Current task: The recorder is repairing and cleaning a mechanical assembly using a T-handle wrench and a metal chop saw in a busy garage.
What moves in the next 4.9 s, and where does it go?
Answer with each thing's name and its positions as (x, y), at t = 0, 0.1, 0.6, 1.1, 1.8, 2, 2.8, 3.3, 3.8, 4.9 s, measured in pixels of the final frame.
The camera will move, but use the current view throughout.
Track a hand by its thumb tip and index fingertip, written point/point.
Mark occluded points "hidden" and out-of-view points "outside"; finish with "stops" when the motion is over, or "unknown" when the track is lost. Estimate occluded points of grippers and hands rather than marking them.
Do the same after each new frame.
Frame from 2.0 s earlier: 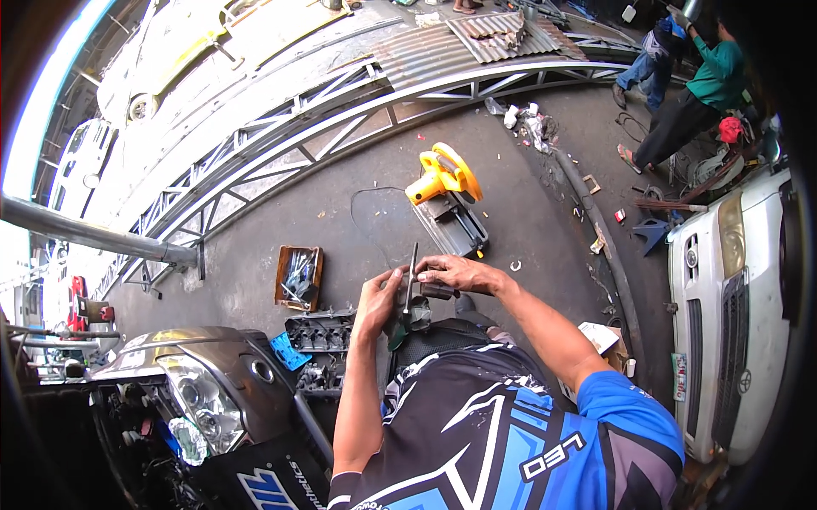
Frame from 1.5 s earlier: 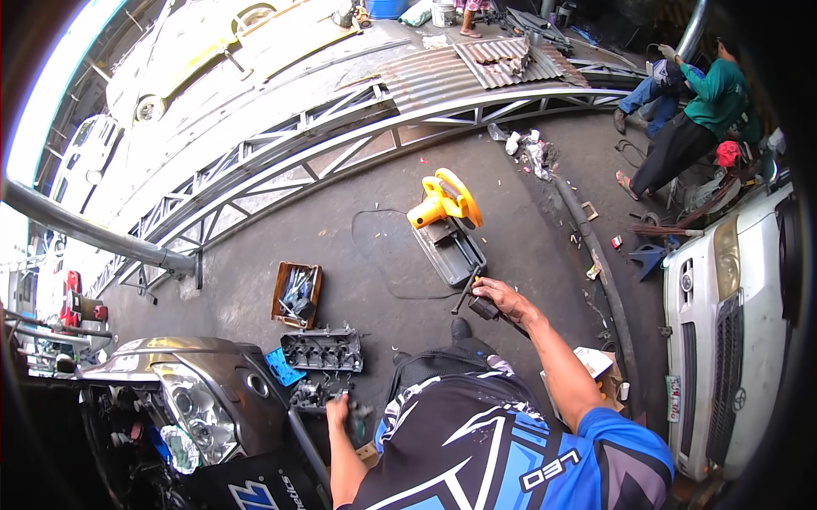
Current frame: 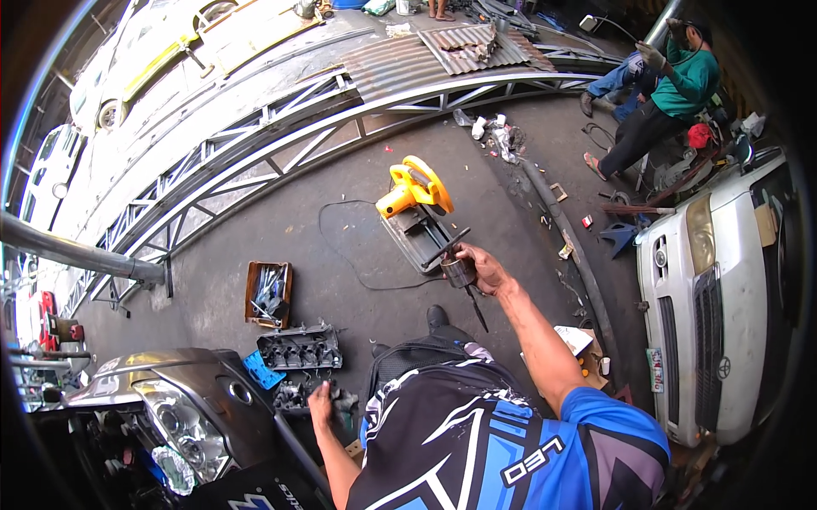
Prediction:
T-handle wrench: (462, 274) (459, 270) (403, 248) (394, 254) (398, 262) (398, 264) (394, 269) (396, 270) (399, 269) (402, 274)
metal cylinder sleeve: (460, 272) (457, 265) (406, 250) (388, 277) (393, 285) (390, 286) (387, 290) (390, 291) (392, 291) (396, 296)
dirty green rag: (342, 405) (342, 379) (390, 311) (379, 328) (380, 332) (377, 333) (375, 337) (379, 339) (380, 339) (384, 344)
left hand: (326, 380)/(330, 381) (328, 350)/(331, 350) (404, 280)/(388, 274) (384, 292)/(374, 295) (385, 299)/(388, 300) (380, 299)/(385, 300) (379, 306)/(383, 304) (385, 306)/(386, 304) stops
right hand: (457, 253)/(446, 252) (457, 245)/(448, 246) (419, 224)/(411, 215) (410, 235)/(396, 223) (416, 231)/(398, 237) (417, 233)/(399, 240) (411, 238)/(395, 244) (415, 240)/(399, 246) (417, 243)/(402, 248) (421, 247)/(406, 252)

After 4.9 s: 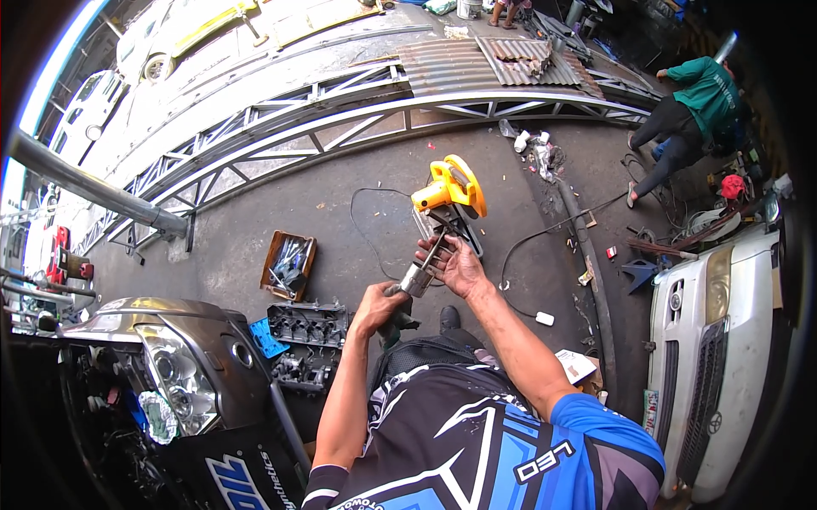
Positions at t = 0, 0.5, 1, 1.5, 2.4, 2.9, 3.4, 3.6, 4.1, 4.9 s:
T-handle wrench: (426, 260) (416, 270) (419, 263) (423, 260) (425, 258) (414, 266) (424, 265) (422, 266) (430, 263) (447, 278)
metal cylinder sleeve: (416, 280) (411, 280) (414, 274) (416, 272) (417, 273) (408, 275) (414, 280) (414, 281) (419, 280) (433, 288)
right hand: (449, 236)/(433, 239) (443, 234)/(431, 241) (447, 229)/(434, 232) (449, 228)/(437, 231) (448, 229)/(434, 231) (442, 230)/(428, 236) (449, 238)/(436, 239) (448, 240)/(434, 240) (457, 241)/(441, 240) (481, 260)/(464, 259)

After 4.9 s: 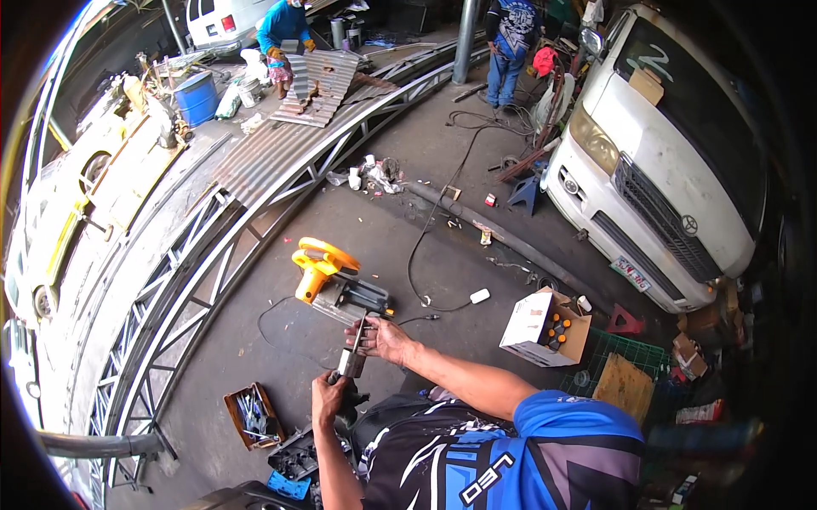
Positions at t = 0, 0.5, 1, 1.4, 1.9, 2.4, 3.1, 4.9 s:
T-handle wrench: (355, 348) (378, 348) (397, 339) (383, 332) (309, 348) (330, 346) (367, 316) (376, 324)
metal cylinder sleeve: (351, 363) (372, 359) (384, 348) (370, 345) (302, 364) (322, 359) (360, 327) (371, 335)
dirty green rag: (349, 400) (358, 401) (373, 381) (367, 377) (299, 393) (316, 385) (357, 353) (368, 361)
white extension socket with cord: (480, 296) (480, 296) (480, 296) (480, 296) (480, 296) (480, 296) (480, 296) (464, 303)
left hand: (346, 377)/(345, 379) (376, 375)/(364, 374) (396, 356)/(375, 343) (380, 348)/(366, 344) (307, 363)/(299, 367) (327, 357)/(320, 363) (366, 329)/(358, 330) (375, 336)/(368, 342)
right hand: (368, 316)/(355, 324) (399, 319)/(387, 326) (420, 318)/(406, 325) (406, 317)/(397, 322) (347, 378)/(355, 393) (364, 393)/(373, 407) (450, 322)/(451, 320) (479, 310)/(483, 309)

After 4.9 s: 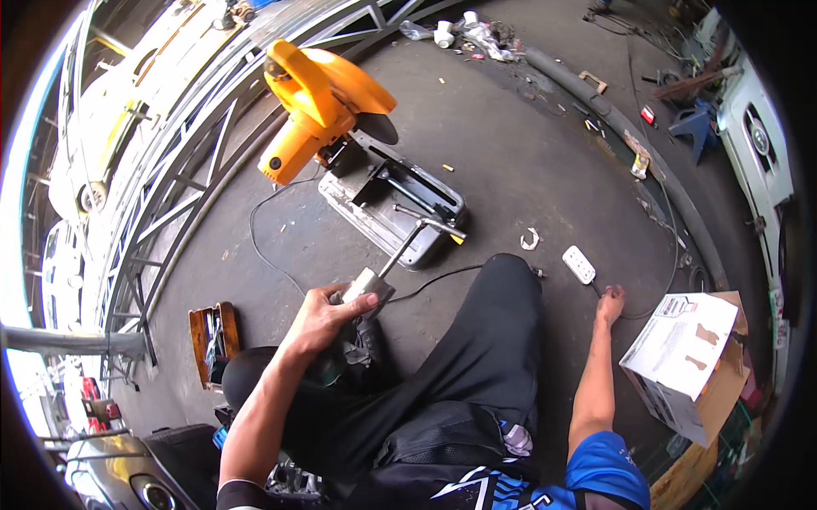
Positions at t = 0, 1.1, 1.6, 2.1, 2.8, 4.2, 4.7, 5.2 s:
T-handle wrench: (389, 264) (418, 286) (427, 282) (368, 272) (375, 270) (379, 271) stops
metal cylinder sleeve: (368, 291) (415, 308) (423, 303) (357, 312) (363, 309) (368, 308) stops
dirty green rag: (336, 361) (411, 386) (419, 385) (352, 394) (353, 391) (357, 384) stops
black power plug with cord: (537, 272) hidden hidden (517, 273) (591, 271) (582, 269) (580, 266) (574, 263)
left hand: (373, 299)/(359, 304) (421, 323)/(424, 333) (431, 320)/(427, 338) (361, 323)/(363, 329) (354, 317)/(351, 331) (370, 319)/(368, 329) stops
right hand: (599, 287)/(603, 286) (508, 266)/(507, 259) (523, 251)/(521, 251) (501, 262)/(508, 283) (575, 268)/(572, 275) (583, 270)/(590, 264) (584, 268)/(587, 260) (581, 260)/(581, 255)

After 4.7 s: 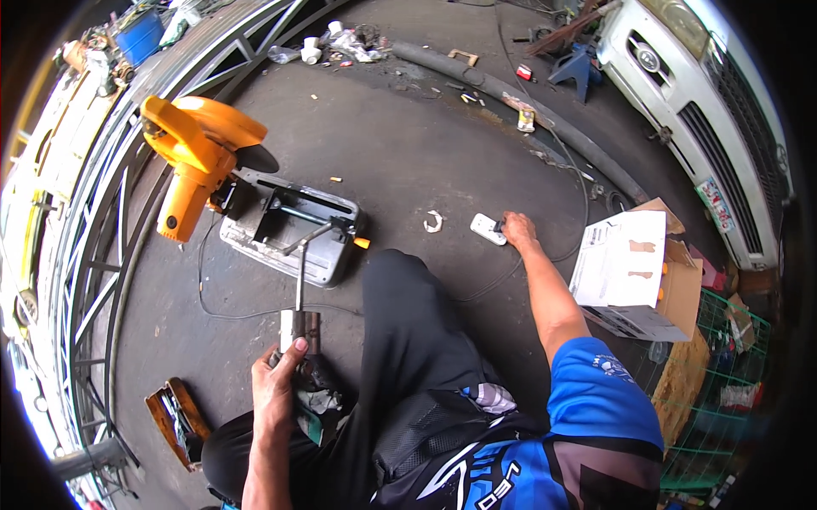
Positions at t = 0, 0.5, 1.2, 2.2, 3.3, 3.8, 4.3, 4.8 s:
T-handle wrench: (300, 291) (299, 293) (305, 293) (294, 281) (265, 357) (294, 326) (303, 296) (326, 276)
metal cylinder sleeve: (300, 331) (300, 333) (306, 331) (295, 309) (273, 369) (295, 341) (312, 326) (323, 298)
dirty green rag: (317, 408) (316, 410) (320, 410) (318, 393) (331, 435) (321, 418) (338, 382) (335, 359)
left hand: (304, 340)/(306, 351) (304, 342)/(306, 352) (314, 341)/(315, 351) (305, 323)/(314, 331) (300, 409)/(276, 402) (302, 384)/(311, 383) (327, 347)/(335, 343) (325, 323)/(322, 336)
right hand: (506, 226)/(506, 217) (499, 219)/(498, 214) (500, 221)/(501, 218) (446, 229)/(450, 221) (269, 343)/(259, 361) (298, 315)/(278, 316) (298, 303)/(288, 309) (348, 243)/(317, 264)

